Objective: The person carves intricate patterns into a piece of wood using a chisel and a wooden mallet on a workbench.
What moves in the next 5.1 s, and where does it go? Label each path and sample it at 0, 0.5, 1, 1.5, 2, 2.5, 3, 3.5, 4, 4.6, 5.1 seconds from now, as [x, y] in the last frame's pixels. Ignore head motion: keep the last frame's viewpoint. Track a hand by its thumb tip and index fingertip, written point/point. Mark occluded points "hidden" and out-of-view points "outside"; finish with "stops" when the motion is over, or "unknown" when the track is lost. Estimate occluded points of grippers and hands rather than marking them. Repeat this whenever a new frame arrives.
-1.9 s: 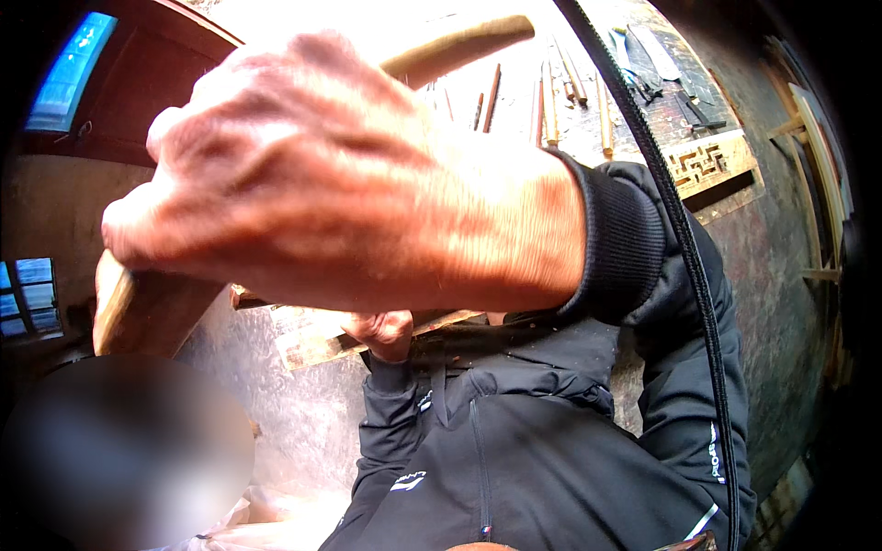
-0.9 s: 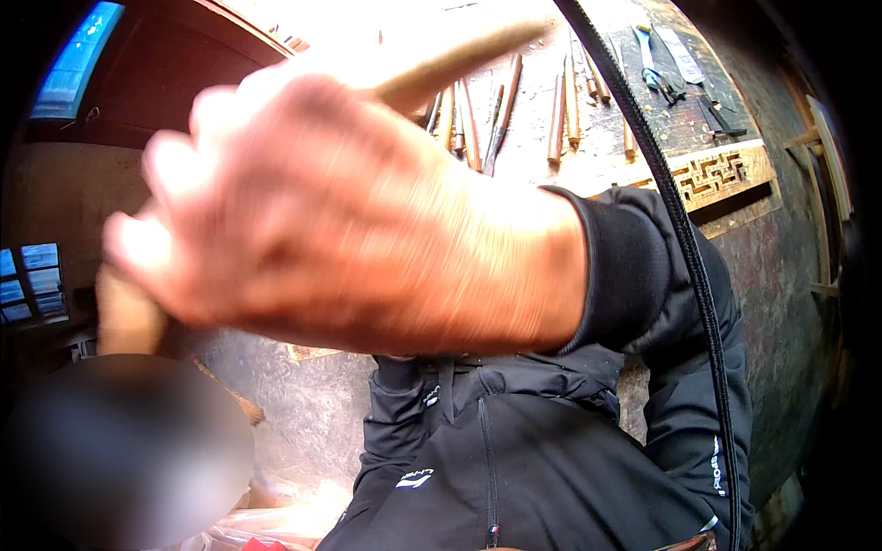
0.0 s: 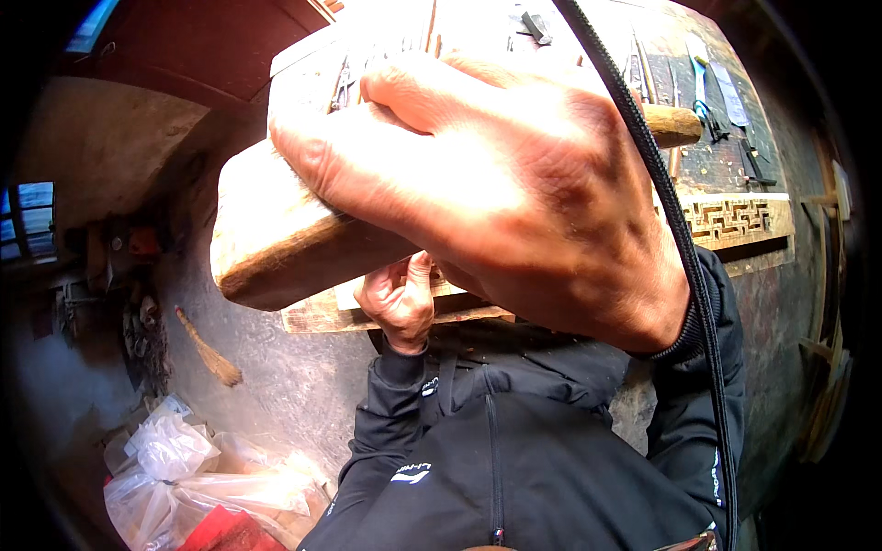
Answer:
wooden mallet: [365, 207] [344, 192] [382, 116] [344, 150] [385, 117] [449, 145] [629, 243] [622, 244] [621, 248] [617, 258] [618, 264]
chisel with dark brown handle: hidden hidden hidden hidden hidden [326, 253] [305, 272] [327, 300] [280, 299] [312, 264] [324, 301]
left hand: [424, 255]/[407, 240] [427, 253]/[408, 239] [428, 253]/[412, 237] [431, 262]/[407, 244] [435, 262]/[413, 243] [390, 242]/[378, 235] [364, 261]/[358, 252] [385, 282]/[365, 268] [332, 281]/[320, 268] [374, 265]/[362, 258] [398, 282]/[383, 275]
right hand: [402, 226]/[330, 135] [335, 251]/[261, 190] [312, 217]/[263, 184] [354, 251]/[270, 174] [300, 226]/[251, 200] [431, 145]/[401, 109] [635, 255]/[618, 200] [624, 258]/[625, 203] [613, 278]/[624, 214] [607, 274]/[622, 218] [607, 277]/[630, 220]

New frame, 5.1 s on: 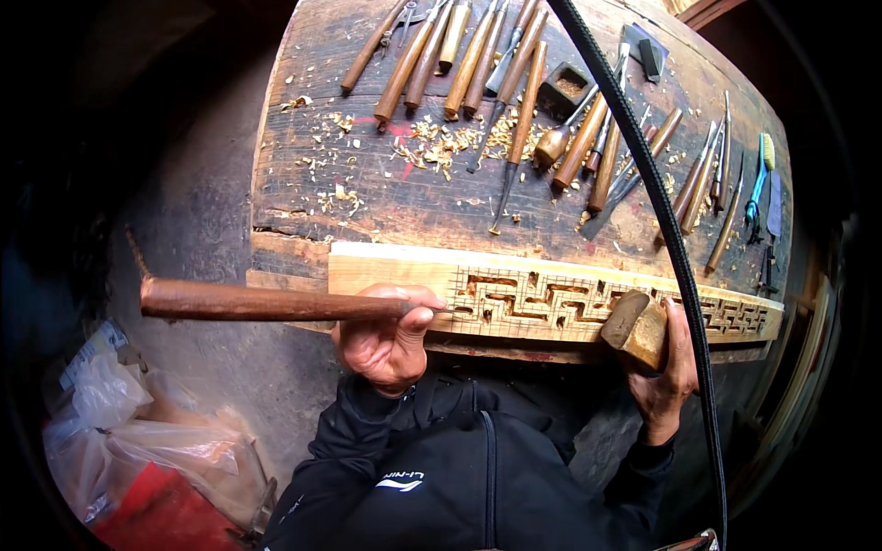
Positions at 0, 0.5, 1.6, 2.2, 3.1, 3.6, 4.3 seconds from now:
wooden mallet: [641, 335] [637, 334] [642, 333] [644, 334] [638, 331] [637, 326] [651, 362]
chisel with dark brown handle: [317, 306] [324, 321] [303, 284] [431, 130] [441, 141] [449, 149] [449, 149]
chisel with light brown handle: [520, 138] [520, 138] [520, 138] [520, 138] [517, 16] [404, 51] [372, 266]
left hand: [426, 308]/[406, 292] [442, 306]/[424, 299] [388, 295]/[382, 279] [405, 178]/[388, 180] [514, 80]/[511, 75] [483, 90]/[482, 82] [469, 278]/[456, 258]
right hand: [623, 340]/[671, 301] [628, 340]/[670, 300] [624, 336]/[667, 296] [618, 340]/[665, 296] [624, 341]/[662, 299] [629, 337]/[671, 297] [651, 387]/[635, 300]

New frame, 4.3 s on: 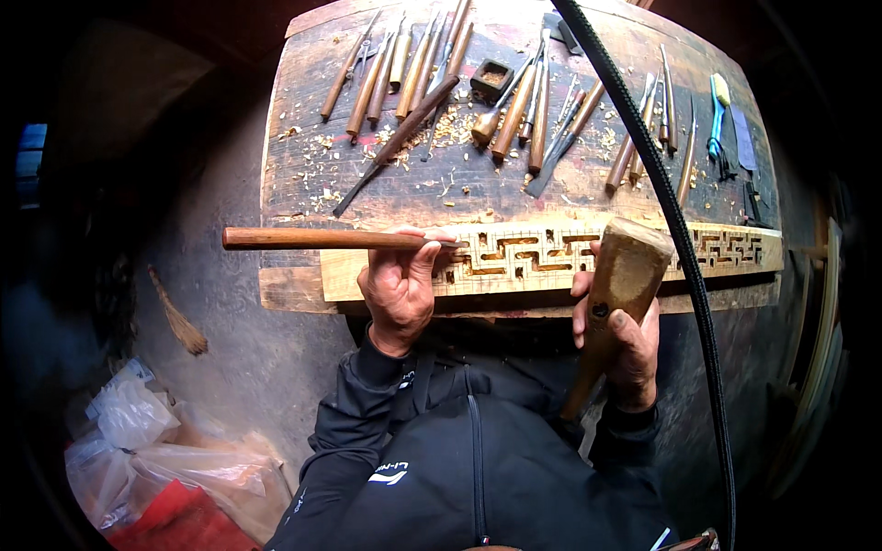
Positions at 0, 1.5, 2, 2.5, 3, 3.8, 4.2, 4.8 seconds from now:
wooden mallet: [620, 296] [605, 169] [593, 174] [594, 173] [565, 174] [554, 147] [543, 115] [663, 49]
chisel with light brown handle: [347, 240] [441, 211] [466, 232] [355, 205] [377, 195] [411, 191] [465, 213] [511, 204]
left hand: [431, 245]/[417, 229] [463, 235]/[450, 232] [473, 235]/[463, 227] [433, 223]/[419, 219] [446, 225]/[428, 218] [460, 230]/[445, 222] [472, 234]/[463, 222] [482, 238]/[476, 223]
right hand: [617, 312]/[596, 246] [569, 207]/[634, 64] [612, 171]/[604, 49] [594, 187]/[617, 66] [568, 198]/[582, 82] [557, 165]/[578, 34] [567, 133]/outside [604, 113]/outside

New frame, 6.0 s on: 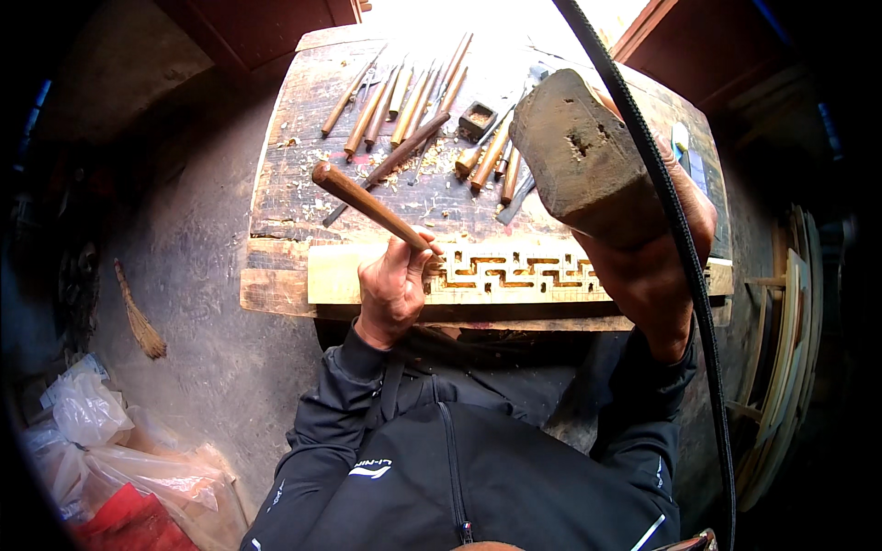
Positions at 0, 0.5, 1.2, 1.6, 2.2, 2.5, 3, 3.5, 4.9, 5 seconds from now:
wooden mallet: [593, 163] [575, 170] [540, 184] [555, 172] [554, 193] [511, 194] [536, 188] [538, 196] [549, 185] [548, 188]
chisel with light brown handle: [386, 218] [392, 221] [424, 233] [437, 228] [413, 222] [393, 220] [363, 218] [363, 219] [368, 218] [372, 220]
left hand: [428, 266]/[427, 245] [422, 249]/[430, 235] [432, 254]/[439, 245] [433, 249]/[437, 244] [432, 248]/[438, 238] [435, 260]/[440, 249] [421, 249]/[413, 244] stops
right hand: [558, 208]/[605, 116] [547, 215]/[582, 110] [534, 211]/[541, 89] [558, 189]/[554, 90] [542, 212]/[566, 93] [548, 197]/[503, 103] [555, 215]/[541, 109] [550, 209]/[549, 111] [579, 200]/[563, 107] [578, 200]/[565, 110]

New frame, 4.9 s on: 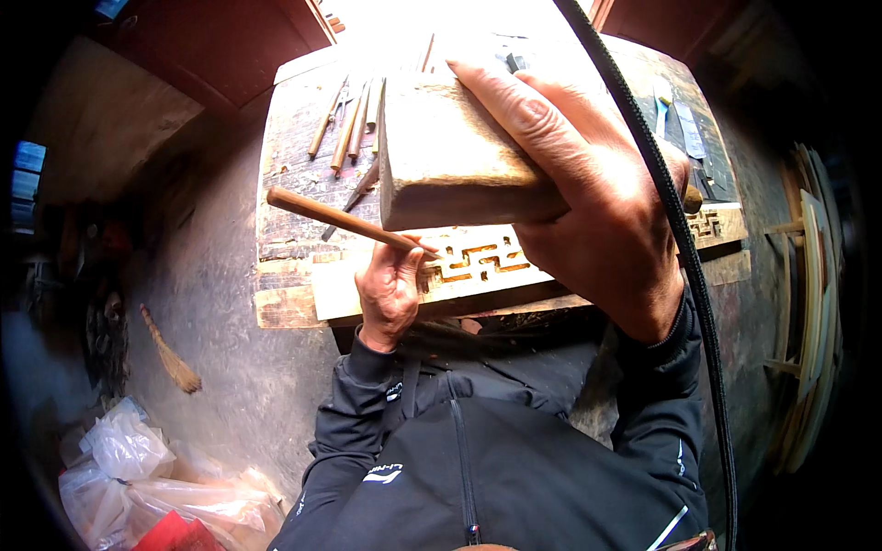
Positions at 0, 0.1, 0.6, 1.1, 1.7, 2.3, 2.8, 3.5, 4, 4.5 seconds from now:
wooden mallet: [482, 154] [483, 158] [490, 154] [455, 166] [504, 171] [499, 190] [488, 187] [418, 150] [443, 167] [464, 177]
chisel with light brown handle: [358, 226] [361, 227] [363, 221] [431, 245] [329, 227] [335, 250] [336, 252] [399, 238] [398, 258] [389, 251]
left hand: [414, 246]/[414, 235] [418, 246]/[421, 235] [421, 242]/[429, 234] [440, 253]/[443, 248] [408, 247]/[396, 237] [410, 265]/[397, 245] [412, 264]/[402, 246] [431, 261]/[424, 253] stops
right hand: [530, 164]/[460, 76] [528, 164]/[464, 78] [538, 168]/[475, 82] [507, 155]/[428, 73] [545, 180]/[492, 100] [538, 200]/[486, 116] [528, 192]/[479, 110] [462, 150]/[368, 64] [489, 162]/[415, 84] [507, 178]/[433, 94]

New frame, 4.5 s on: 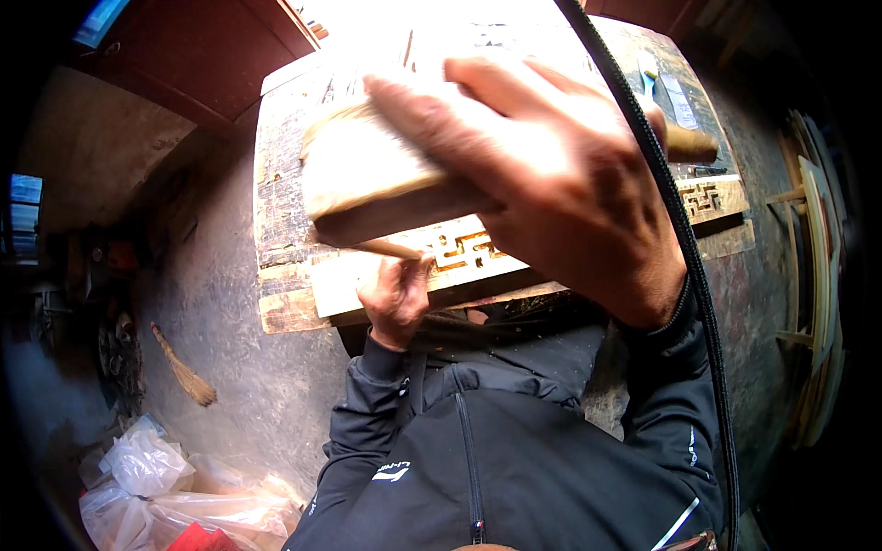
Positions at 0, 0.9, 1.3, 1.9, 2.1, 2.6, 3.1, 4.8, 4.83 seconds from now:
wooden mallet: [434, 165] [508, 173] [496, 178] [479, 143] [496, 146] [508, 165] [511, 169] [539, 141] [540, 135]
chisel with light brown handle: [383, 248] [384, 244] [394, 242] [440, 222] [438, 220] [446, 235] [379, 240] [440, 218] [433, 218]
left hand: [422, 256]/[415, 252] [458, 255]/[437, 237] [461, 255]/[445, 238] [469, 252]/[461, 243] [468, 251]/[460, 242] [469, 252]/[460, 243] [452, 252]/[435, 236] [465, 253]/[461, 245] [465, 253]/[459, 246]
right hand: [481, 162]/[391, 88] [543, 188]/[503, 102] [524, 181]/[466, 100] [509, 150]/[443, 67] [512, 140]/[453, 50] [506, 152]/[458, 68] [538, 156]/[486, 74] [522, 123]/[476, 48] [522, 118]/[476, 43]

